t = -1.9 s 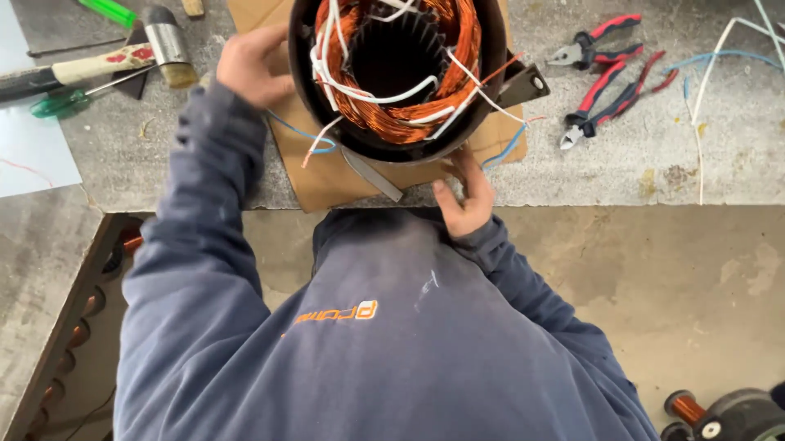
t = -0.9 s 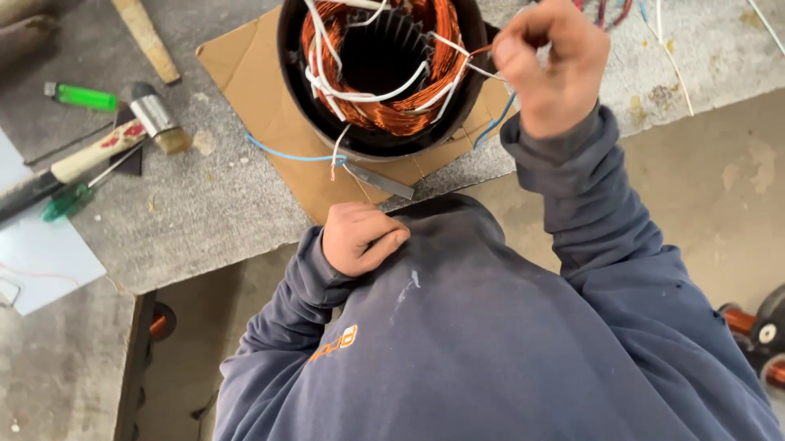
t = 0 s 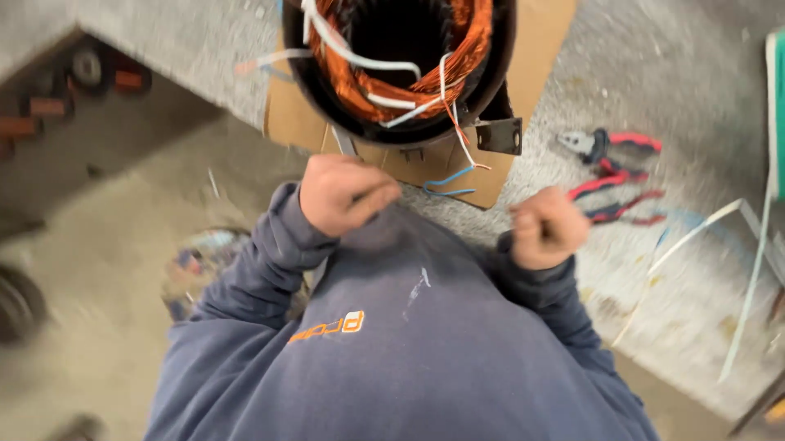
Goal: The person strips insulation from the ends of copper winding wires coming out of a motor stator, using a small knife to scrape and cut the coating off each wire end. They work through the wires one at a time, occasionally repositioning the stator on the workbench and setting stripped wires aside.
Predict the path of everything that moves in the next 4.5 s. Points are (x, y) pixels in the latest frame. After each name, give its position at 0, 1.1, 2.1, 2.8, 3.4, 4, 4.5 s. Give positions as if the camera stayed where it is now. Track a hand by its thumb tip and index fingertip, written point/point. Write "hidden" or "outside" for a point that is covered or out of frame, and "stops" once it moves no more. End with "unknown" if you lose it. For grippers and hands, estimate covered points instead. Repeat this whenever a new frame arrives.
motor stator with copper windings: (399, 49) (411, 58) (362, 56) (301, 52) (339, 65) (358, 69) (358, 69)
small metal knife: (345, 142) (320, 110) hidden (270, 88) (303, 152) (232, 109) (422, 239)
left hand: (389, 188)/(385, 184) (324, 132)/(307, 72) (306, 107)/(291, 76) (274, 112)/(255, 59) (282, 103)/(292, 110) (219, 104)/(226, 102) (303, 193)/(310, 178)
right hand: (522, 209)/(519, 211) (568, 93)/(534, 42) (420, 211)/(437, 132) (340, 234)/(380, 172) (394, 200)/(446, 141) (458, 121)/(472, 84) (399, 227)/(387, 209)

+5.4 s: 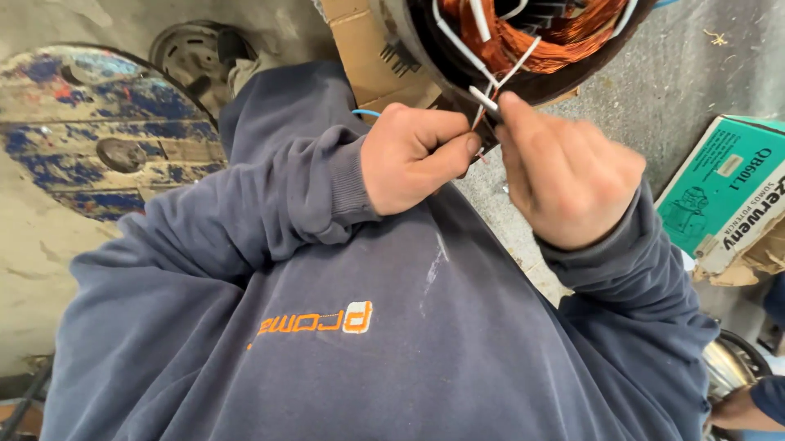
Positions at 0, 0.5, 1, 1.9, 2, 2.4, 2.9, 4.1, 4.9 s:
small metal knife: (489, 104) (501, 89) (514, 105) (485, 108) (488, 100) (490, 102) (501, 102) (503, 112) hidden
twisted copper wire end: (481, 113) (484, 113) (482, 112) (491, 100) (492, 100) (492, 102) (492, 107) (498, 110) (500, 119)
left hand: (472, 144)/(464, 158) (473, 151)/(462, 169) (468, 147)/(457, 173) (481, 122)/(481, 145) (480, 126)/(480, 145) (484, 133)/(480, 153) (484, 137)/(472, 145) (486, 142)/(466, 144) (464, 145)/(456, 151)
right hand: (504, 126)/(505, 99) (527, 122)/(513, 93) (547, 133)/(533, 117) (522, 128)/(520, 106) (521, 122)/(523, 102) (534, 133)/(524, 105) (557, 141)/(538, 115) (587, 149)/(547, 120) (546, 136)/(533, 138)

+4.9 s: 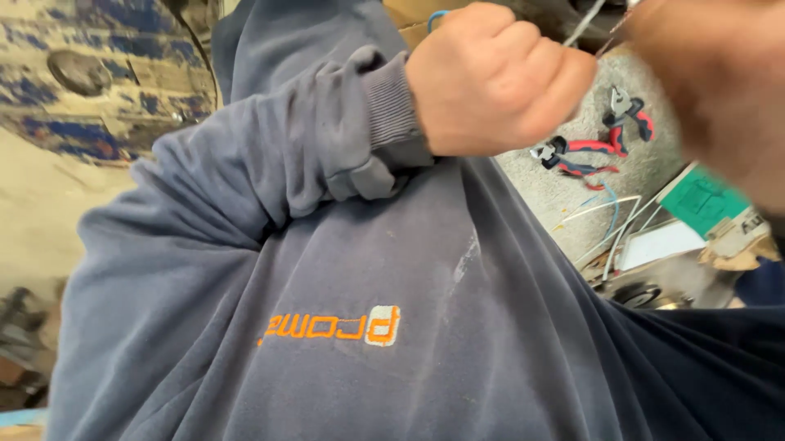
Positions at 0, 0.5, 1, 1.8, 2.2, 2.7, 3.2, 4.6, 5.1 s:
small metal knife: hidden hidden hidden (648, 29) (607, 75) (590, 54) (586, 46) (634, 60) (606, 22)
twisted copper wire end: (611, 37) (614, 50) (632, 34) (571, 37) (562, 25) (556, 18) (553, 14) (615, 18) (613, 1)
left hand: (551, 72)/(541, 78) (579, 70)/(584, 69) (600, 75)/(572, 88) (562, 72)/(541, 88) (556, 75)/(522, 90) (545, 62)/(507, 94) (540, 64)/(507, 93) (617, 34)/(570, 73) (605, 8)/(549, 84)

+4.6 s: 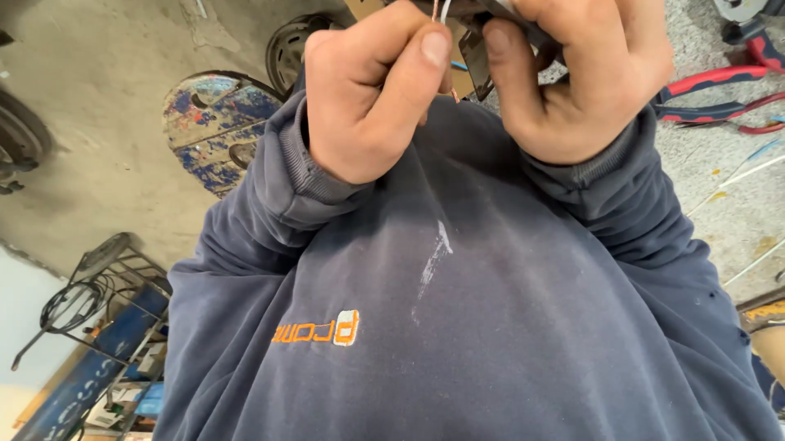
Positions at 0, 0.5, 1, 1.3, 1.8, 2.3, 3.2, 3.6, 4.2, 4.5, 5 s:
small metal knife: (521, 22) (445, 12) outside (430, 4) outside (435, 6) (605, 35) (579, 42) (542, 52) (524, 57) hidden
twisted copper wire end: (434, 12) (420, 4) outside outside (421, 2) (415, 18) (430, 7) (448, 2) (453, 19) outside outside
left hand: (425, 31)/(437, 69) (393, 21)/(402, 92) (385, 19)/(393, 92) (385, 23)/(395, 94) (388, 45)/(404, 102) (389, 47)/(410, 98) (442, 37)/(452, 101) (471, 48)/(468, 63) (485, 76)/(470, 90) (468, 100)/(450, 117) outside
right hand: (524, 39)/(522, 8) (496, 40)/(489, 6) (489, 30)/outside (494, 49)/(492, 12) (490, 68)/(479, 33) (486, 42)/(483, 14) (595, 51)/outside outside (557, 17)/outside (594, 51)/(587, 43) (573, 60)/(598, 40)

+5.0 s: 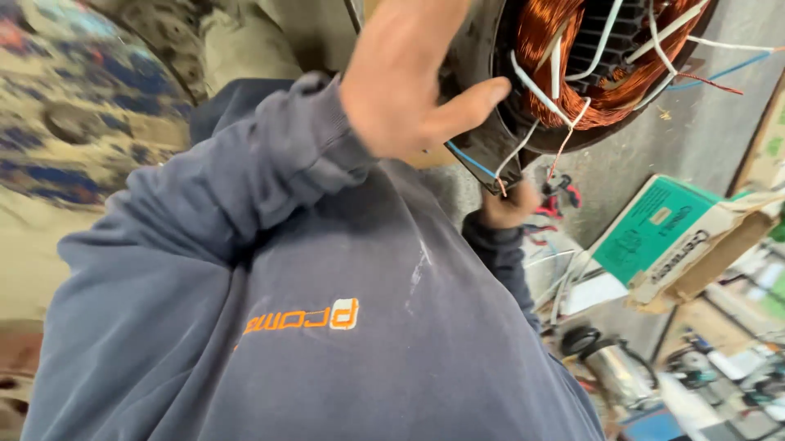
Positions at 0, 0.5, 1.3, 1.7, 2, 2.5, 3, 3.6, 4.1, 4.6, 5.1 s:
motor stator with copper windings: (595, 61) (532, 56) outside stops
small metal knife: hidden hidden (470, 164) (451, 162) (465, 171) (453, 178) (453, 177) (455, 179) (458, 169) (451, 168) (448, 173)
left hand: (485, 94)/(496, 7) (487, 62)/outside outside outside outside outside outside outside outside/(173, 27) outside (413, 14)/(443, 6)
right hand: (486, 178)/(500, 172) (449, 161)/(463, 175) (465, 162)/(473, 173) (448, 175)/(455, 175) (457, 174)/(458, 188) (452, 169)/(447, 189) (452, 171)/(446, 187) (452, 170)/(451, 186) (449, 170)/(456, 179) stops

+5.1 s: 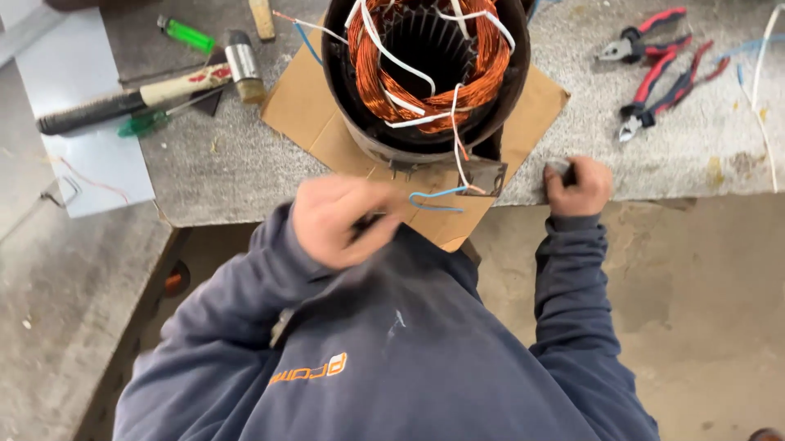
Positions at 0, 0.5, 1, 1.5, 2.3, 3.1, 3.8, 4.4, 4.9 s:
small metal knife: (559, 169) (484, 151) (441, 70) (445, 62) (432, 94) (430, 91) (413, 112) (424, 95) (422, 71)
twisted copper wire end: (460, 140) (453, 82) (453, 56) (455, 54) (452, 72) (448, 73) (442, 89) (443, 79) (443, 78)
left hand: (397, 217)/(398, 199) (452, 66)/(450, 71) (452, 33)/(443, 57) (452, 30)/(447, 63) (451, 38)/(432, 74) (446, 33)/(440, 73) (441, 37)/(437, 73) (440, 27)/(436, 62) (443, 26)/(432, 65)
right hand: (549, 167)/(566, 162) (497, 158)/(501, 134) (498, 74)/(476, 55) (490, 72)/(483, 61) (474, 91)/(464, 77) (477, 92)/(468, 72) (457, 107)/(440, 88) (469, 87)/(469, 93) (482, 52)/(465, 53)

